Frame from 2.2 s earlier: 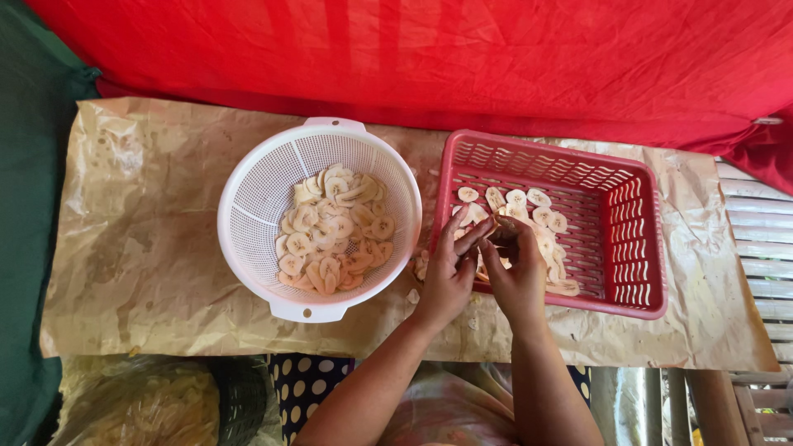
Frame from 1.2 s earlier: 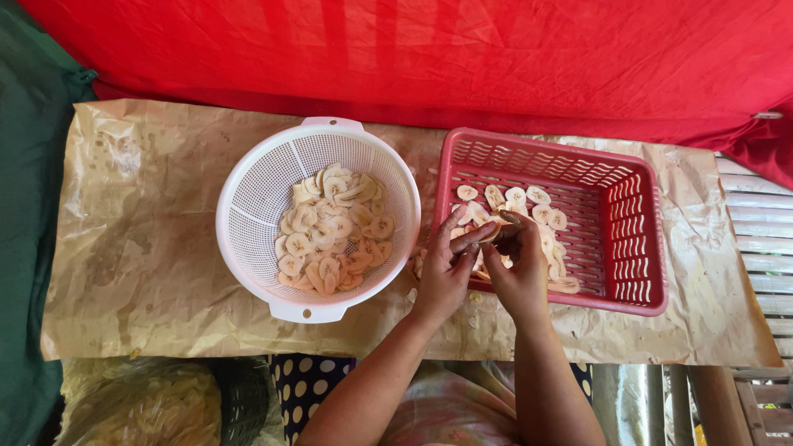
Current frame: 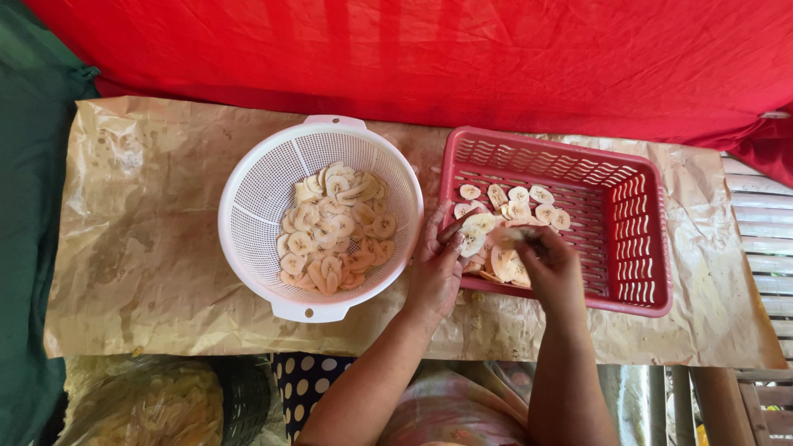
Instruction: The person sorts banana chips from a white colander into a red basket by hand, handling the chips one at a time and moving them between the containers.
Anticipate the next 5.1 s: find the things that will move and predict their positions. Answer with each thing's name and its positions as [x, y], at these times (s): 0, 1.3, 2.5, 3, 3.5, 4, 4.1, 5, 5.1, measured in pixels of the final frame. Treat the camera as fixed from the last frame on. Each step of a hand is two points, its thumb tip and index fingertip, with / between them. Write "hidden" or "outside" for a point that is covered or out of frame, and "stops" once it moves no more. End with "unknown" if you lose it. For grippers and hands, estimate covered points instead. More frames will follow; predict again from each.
small bunch of banana chips: [473, 234] [487, 246] hidden hidden hidden hidden hidden hidden hidden
handful of banana chips: hidden hidden [320, 186] [312, 182] [393, 206] [410, 216] [404, 216] [445, 228] [448, 228]
left hand: [461, 235]/[451, 200] [495, 251]/[493, 220] [326, 209]/[332, 196] [312, 185]/[313, 172] [361, 178]/[395, 178] [404, 212]/[414, 186] [399, 212]/[409, 189] [434, 223]/[444, 206] [438, 228]/[445, 207]
right hand: [512, 246]/[512, 233] [508, 257]/[510, 242] [501, 240]/[503, 231] [488, 243]/[488, 233] [444, 231]/[449, 212] [488, 216]/[478, 203] [497, 223]/[488, 206] [480, 231]/[488, 208] [487, 229]/[489, 214]

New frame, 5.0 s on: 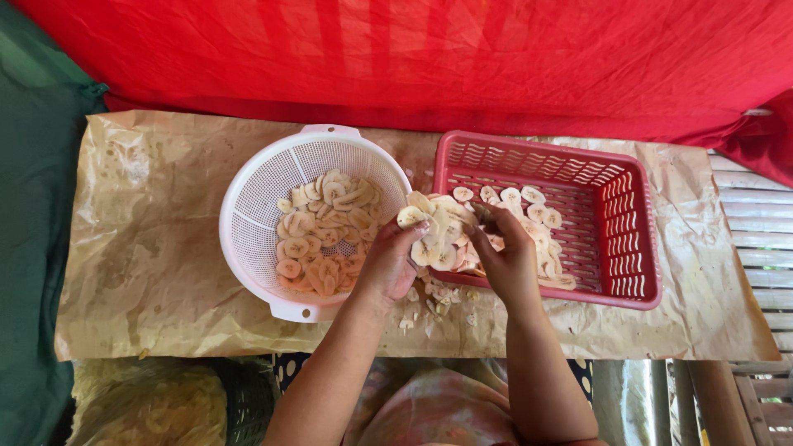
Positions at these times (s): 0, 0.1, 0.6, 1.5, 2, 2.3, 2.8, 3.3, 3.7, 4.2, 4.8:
handful of banana chips: [435, 229] [438, 229] [440, 233] [439, 239] [442, 241] [441, 237] [442, 237] [442, 239] [442, 233] [446, 242] [442, 240]
left hand: [424, 224]/[433, 207] [427, 229]/[435, 209] [432, 231]/[439, 215] [411, 215]/[438, 207] [424, 221]/[445, 212] [440, 233]/[445, 211] [434, 240]/[444, 212] [438, 235]/[446, 211] [432, 231]/[442, 209] [445, 236]/[454, 221] [428, 226]/[443, 214]
right hand: [469, 231]/[476, 208] [476, 229]/[478, 214] [496, 221]/[497, 207] [436, 232]/[437, 201] [451, 219]/[451, 211] [460, 213]/[463, 212] [495, 206]/[502, 198] [448, 246]/[447, 225] [456, 303]/[442, 291] [477, 234]/[474, 220] [448, 249]/[455, 226]

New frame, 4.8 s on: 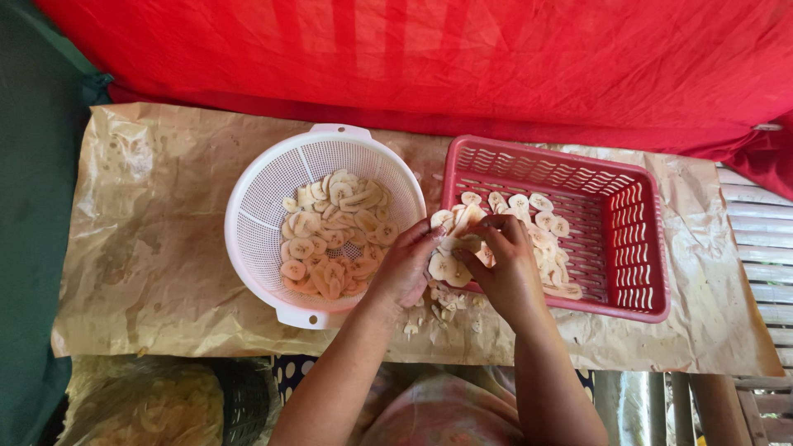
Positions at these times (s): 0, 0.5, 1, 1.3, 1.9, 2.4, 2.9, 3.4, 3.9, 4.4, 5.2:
left hand: [439, 229]/[453, 216] [438, 237]/[458, 208] [442, 238]/[454, 211] [445, 240]/[455, 213] [446, 233]/[454, 216] [447, 231]/[458, 214] [448, 231]/[456, 216] [449, 232]/[460, 219] [454, 238]/[463, 225] [453, 234]/[456, 225] [458, 255]/[461, 226]
right hand: [459, 253]/[467, 230] [514, 222]/[532, 203] [458, 249]/[455, 230] [467, 245]/[462, 225] [526, 207]/[527, 194] [469, 255]/[479, 238] [491, 236]/[497, 215] [468, 250]/[467, 224] [476, 239]/[476, 221] [483, 236]/[482, 231] [470, 243]/[472, 231]

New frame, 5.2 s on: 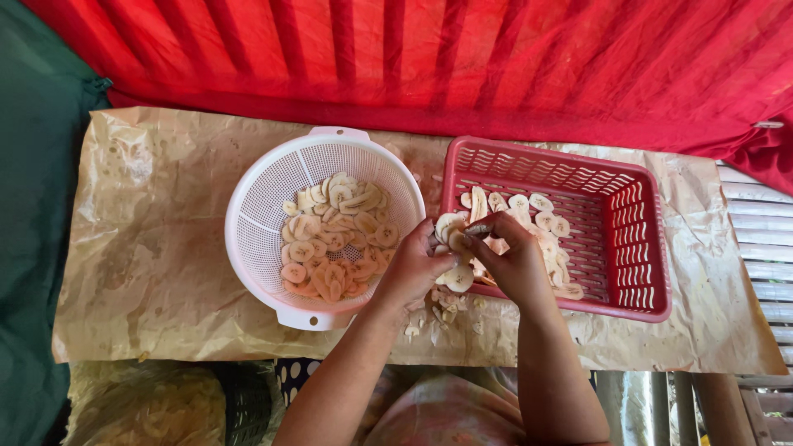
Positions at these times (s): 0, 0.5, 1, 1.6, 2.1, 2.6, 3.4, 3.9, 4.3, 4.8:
handful of banana chips: [454, 250] [453, 249] [453, 240] [440, 234] [433, 229] [436, 230] [440, 230] [439, 224] [474, 223] [479, 220]
left hand: [457, 254]/[459, 226] [459, 252]/[464, 222] [457, 245]/[454, 211] [432, 229]/[440, 206] [427, 227]/[430, 202] [429, 229]/[433, 201] [437, 234]/[444, 203] [437, 231]/[445, 202] [459, 219]/[472, 203] [466, 221]/[473, 213]
right hand: [468, 243]/[470, 230] [513, 212]/[512, 207] [473, 245]/[479, 226] [492, 236]/[497, 227] [454, 267]/[461, 255] [461, 259]/[466, 240] [463, 252]/[457, 250] [508, 233]/[508, 233] [523, 231]/[520, 228] [486, 243]/[495, 217]

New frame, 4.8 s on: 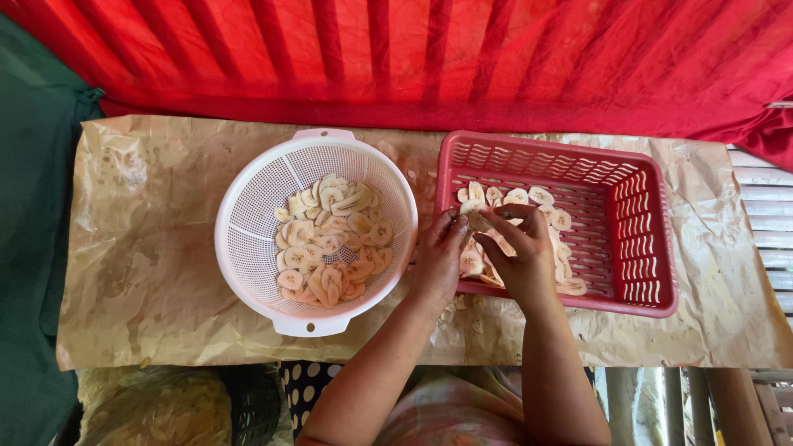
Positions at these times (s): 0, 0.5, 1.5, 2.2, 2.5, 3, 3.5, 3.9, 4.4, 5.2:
handful of banana chips: [473, 217] [478, 216] [490, 225] hidden hidden hidden hidden hidden hidden hidden
handful of banana chips: hidden hidden hidden [302, 215] [295, 219] [319, 202] [394, 238] [385, 249] [397, 263] [415, 270]
left hand: [461, 218]/[468, 209] [468, 220]/[476, 215] [479, 234]/[483, 224] [295, 224]/[321, 210] [291, 246]/[292, 226] [302, 190]/[311, 191] [381, 223]/[397, 218] [377, 227]/[394, 219] [408, 243]/[417, 235] [436, 274]/[432, 270]
right hand: [481, 239]/[489, 213] [513, 227]/[513, 222] [527, 226]/[531, 221] [539, 220]/[547, 212] [535, 221]/[541, 212] [518, 221]/[518, 216] [426, 258]/[424, 227] [440, 252]/[437, 239] [452, 251]/[443, 243] [511, 225]/[511, 219]

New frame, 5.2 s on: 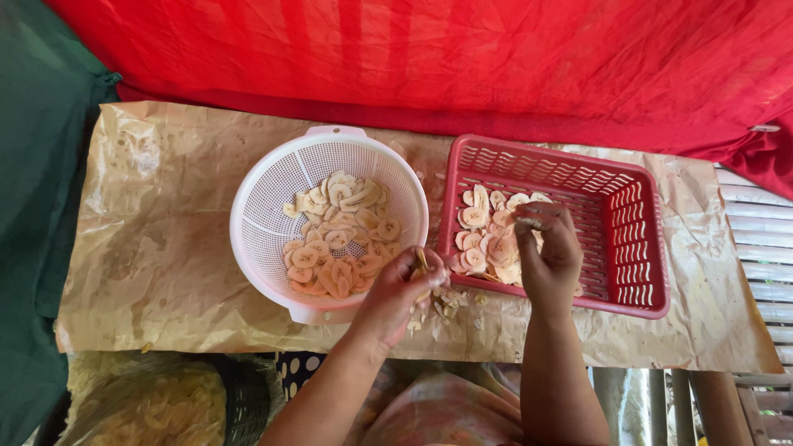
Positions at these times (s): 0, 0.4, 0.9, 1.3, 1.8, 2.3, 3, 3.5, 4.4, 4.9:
handful of banana chips: [421, 268] [424, 301] [428, 296] [422, 293] [396, 253] [391, 254] [399, 269] [425, 258] [436, 267] [434, 255]
left hand: [442, 273]/[437, 269] [426, 273]/[456, 270] [418, 271]/[446, 270] [421, 280]/[442, 247] [388, 260]/[399, 209] [414, 260]/[409, 220] [396, 248]/[414, 233] [425, 280]/[433, 230] [433, 279]/[441, 240] [435, 267]/[436, 232]
right hand: [517, 228]/[518, 222] [489, 245]/[486, 225] [460, 279]/[454, 266] [547, 227]/[536, 227] [501, 267]/[490, 255] [440, 297]/[441, 289] [460, 269]/[457, 254] [438, 298]/[429, 268] [506, 238]/[503, 217] [459, 262]/[460, 246]

